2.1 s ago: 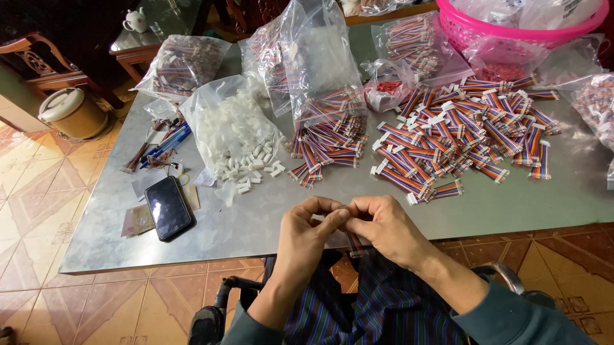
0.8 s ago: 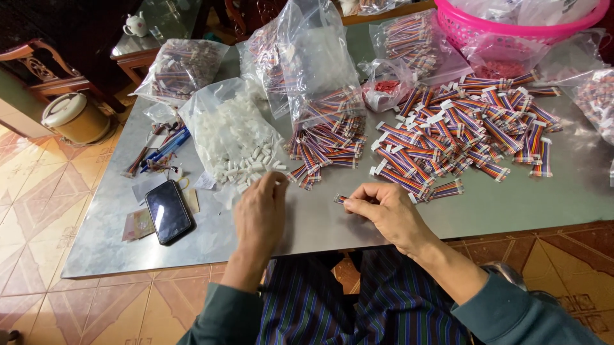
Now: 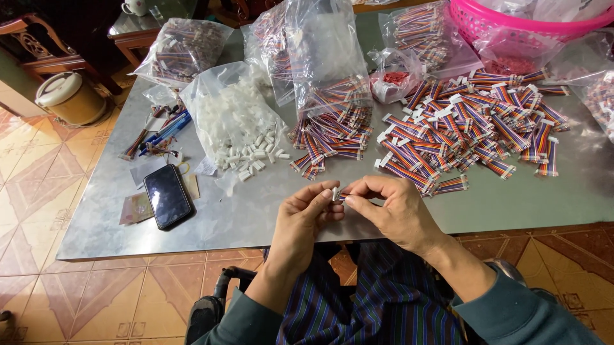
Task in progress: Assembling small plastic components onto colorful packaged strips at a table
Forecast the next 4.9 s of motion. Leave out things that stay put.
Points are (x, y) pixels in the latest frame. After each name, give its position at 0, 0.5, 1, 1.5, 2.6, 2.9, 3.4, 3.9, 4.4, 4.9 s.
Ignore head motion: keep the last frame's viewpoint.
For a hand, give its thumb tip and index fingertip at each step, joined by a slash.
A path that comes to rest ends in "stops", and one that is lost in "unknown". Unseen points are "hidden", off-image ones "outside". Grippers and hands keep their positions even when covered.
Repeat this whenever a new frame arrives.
multicolored ribbon cable: (357, 198) (360, 202) (360, 205) (359, 206) (357, 202) (354, 201) (358, 196) (404, 156) hidden hidden
small white plastic connector: (335, 195) (340, 200) (345, 204) (343, 204) (345, 198) (343, 196) (351, 188) (395, 147) hidden hidden
left hand: (331, 193)/(336, 185) (334, 196)/(340, 190) (340, 207)/(344, 194) (339, 206)/(344, 194) (339, 194)/(345, 200) (338, 192)/(344, 200) (341, 186)/(349, 196) (342, 170)/(343, 131) (305, 138)/(317, 127) (311, 184)/(294, 169)
right hand: (347, 199)/(350, 204) (349, 201)/(358, 215) (354, 211)/(357, 220) (350, 205)/(351, 213) (345, 200)/(342, 209) (344, 204)/(343, 209) (353, 198)/(349, 206) (402, 162)/(403, 157) (311, 204)/(309, 168) (320, 184)/(322, 176)

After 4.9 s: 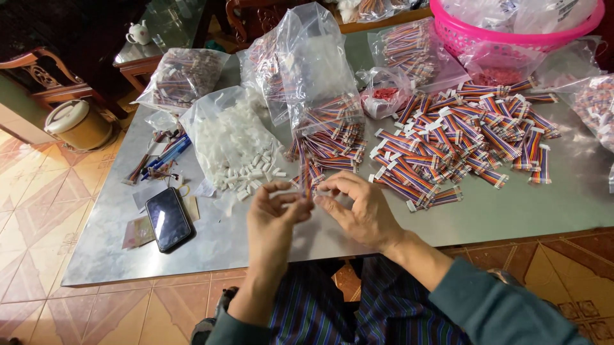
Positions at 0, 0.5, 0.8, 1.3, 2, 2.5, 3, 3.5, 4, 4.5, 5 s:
multicolored ribbon cable: (307, 182) (340, 219) (343, 237) (344, 244) (354, 246) (347, 225) (347, 215) (351, 209) (354, 208) (355, 209) (356, 214)
small white plastic connector: hidden hidden hidden hidden hidden hidden hidden hidden hidden (317, 198) (332, 210)
left hand: (307, 201)/(290, 186) (339, 236)/(323, 219) (336, 224)/(332, 214) (335, 220)/(336, 220) (340, 219)/(337, 222) (336, 213)/(335, 219) (333, 208)/(335, 213) (284, 178)/(284, 180) (289, 194)/(286, 194) (315, 198)/(318, 193) (326, 206)/(332, 202)
right hand: (315, 201)/(317, 192) (333, 216)/(334, 218) (331, 226)/(334, 233) (329, 228)/(328, 239) (337, 229)/(341, 242) (337, 223)/(349, 237) (335, 213)/(335, 223) (344, 209)/(346, 217) (349, 209)/(350, 217) (345, 208)/(346, 213) (340, 214)/(343, 217)

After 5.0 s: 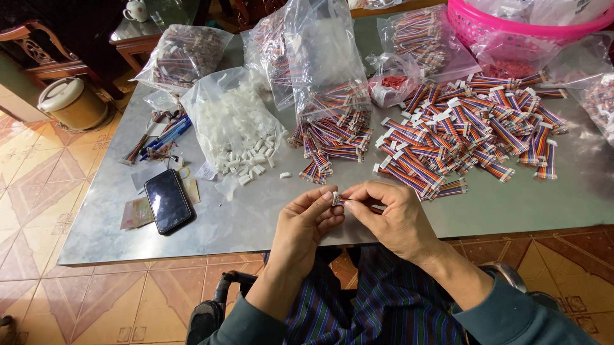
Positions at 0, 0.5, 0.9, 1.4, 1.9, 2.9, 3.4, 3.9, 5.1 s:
multicolored ribbon cable: (361, 203) (360, 205) (358, 208) (361, 206) (358, 207) (355, 205) (354, 204) (411, 157) hidden
small white plastic connector: (335, 198) (337, 202) (340, 205) (344, 203) (343, 204) (342, 202) (341, 199) (397, 148) hidden
left hand: (330, 194)/(335, 190) (334, 198)/(337, 194) (337, 199)/(338, 195) (343, 206)/(343, 192) (339, 207)/(342, 195) (337, 196)/(343, 202) (337, 192)/(345, 202) (339, 181)/(328, 167) (304, 169)/(308, 161)
right hand: (345, 202)/(347, 206) (347, 202)/(353, 216) (347, 208)/(351, 220) (351, 208)/(358, 220) (348, 205)/(351, 218) (343, 203)/(341, 212) (343, 209)/(341, 214) (401, 159)/(404, 146) (376, 177)/(376, 158)

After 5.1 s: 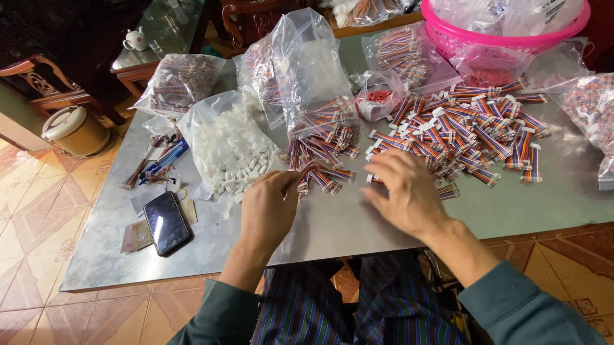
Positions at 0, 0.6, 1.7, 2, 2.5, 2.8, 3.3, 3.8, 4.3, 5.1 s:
small white plastic connector: (271, 192) (271, 192) (271, 192) (271, 192) (262, 194) (259, 194) (305, 196) (321, 198) (324, 201) (332, 208)
multicolored ribbon cable: (305, 172) (306, 171) (340, 237) (347, 252) (344, 211) (348, 208) (350, 199) (350, 204) (351, 205) (351, 214)
left hand: (296, 184)/(300, 177) (285, 194)/(298, 178) (330, 227)/(327, 216) (336, 226)/(332, 229) (299, 204)/(288, 191) (275, 192)/(269, 191) (311, 195)/(312, 189) (320, 195)/(326, 190) (323, 198)/(329, 192) (332, 214)/(334, 201)
right hand: (367, 189)/(366, 170) (329, 207)/(337, 194) (331, 226)/(334, 233) (335, 238)/(342, 248) (335, 209)/(335, 216) (339, 209)/(342, 216) (341, 200)/(341, 206) (335, 203)/(337, 206) (340, 204)/(342, 210) (340, 215)/(345, 222)

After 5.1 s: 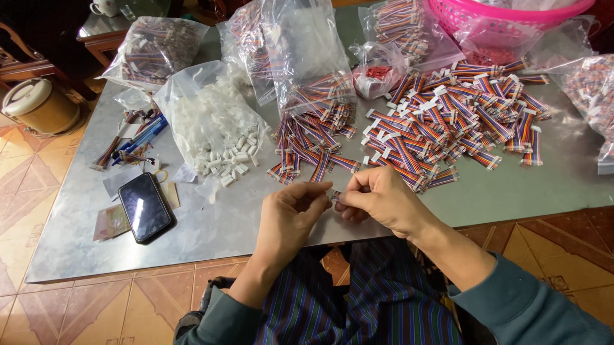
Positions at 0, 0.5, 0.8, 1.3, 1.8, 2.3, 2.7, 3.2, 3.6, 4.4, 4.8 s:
multicolored ribbon cable: (320, 166) (320, 166) (320, 166) (320, 166) (320, 166) (320, 166) (328, 165) (320, 168) (331, 194) (333, 207) (335, 235)
left hand: (327, 199)/(329, 185) (325, 198)/(327, 185) (325, 198)/(327, 186) (317, 185)/(321, 188) (323, 188)/(329, 198) (327, 196)/(333, 201) (313, 193)/(316, 187) (312, 193)/(292, 167) (325, 214)/(307, 186) (328, 225)/(310, 193) (323, 209)/(322, 201)
right hand: (336, 200)/(341, 208) (335, 203)/(343, 208) (336, 202)/(339, 209) (329, 201)/(328, 198) (330, 196)/(328, 205) (334, 203)/(331, 209) (355, 174)/(350, 166) (331, 182)/(331, 180) (322, 205)/(318, 204) (323, 205)/(326, 208) (319, 213)/(321, 219)

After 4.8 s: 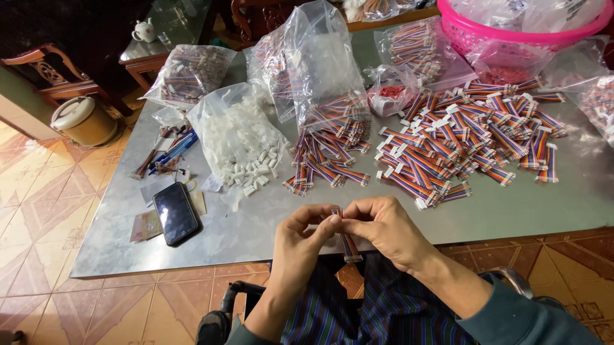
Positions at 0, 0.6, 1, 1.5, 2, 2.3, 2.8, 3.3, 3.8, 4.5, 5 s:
multicolored ribbon cable: (346, 238) (341, 221) (346, 205) (349, 202) (357, 202) (356, 206) (358, 209) stops
small white plastic connector: hidden hidden (263, 176) (303, 187) (330, 200) (331, 202) (334, 205) stops
left hand: (338, 217)/(336, 211) (326, 209)/(328, 216) (282, 177)/(266, 170) (305, 184)/(298, 183) (327, 200)/(330, 197) (327, 200)/(332, 194) (329, 202)/(334, 197) (330, 205)/(336, 201) stops
right hand: (334, 222)/(335, 227) (333, 216)/(330, 220) (337, 205)/(338, 210) (338, 202)/(339, 208) (346, 202)/(347, 206) (344, 207)/(345, 210) (346, 209)/(346, 213) (345, 210)/(351, 223) (345, 210)/(345, 216) (344, 216)/(348, 229) (345, 208)/(348, 220)

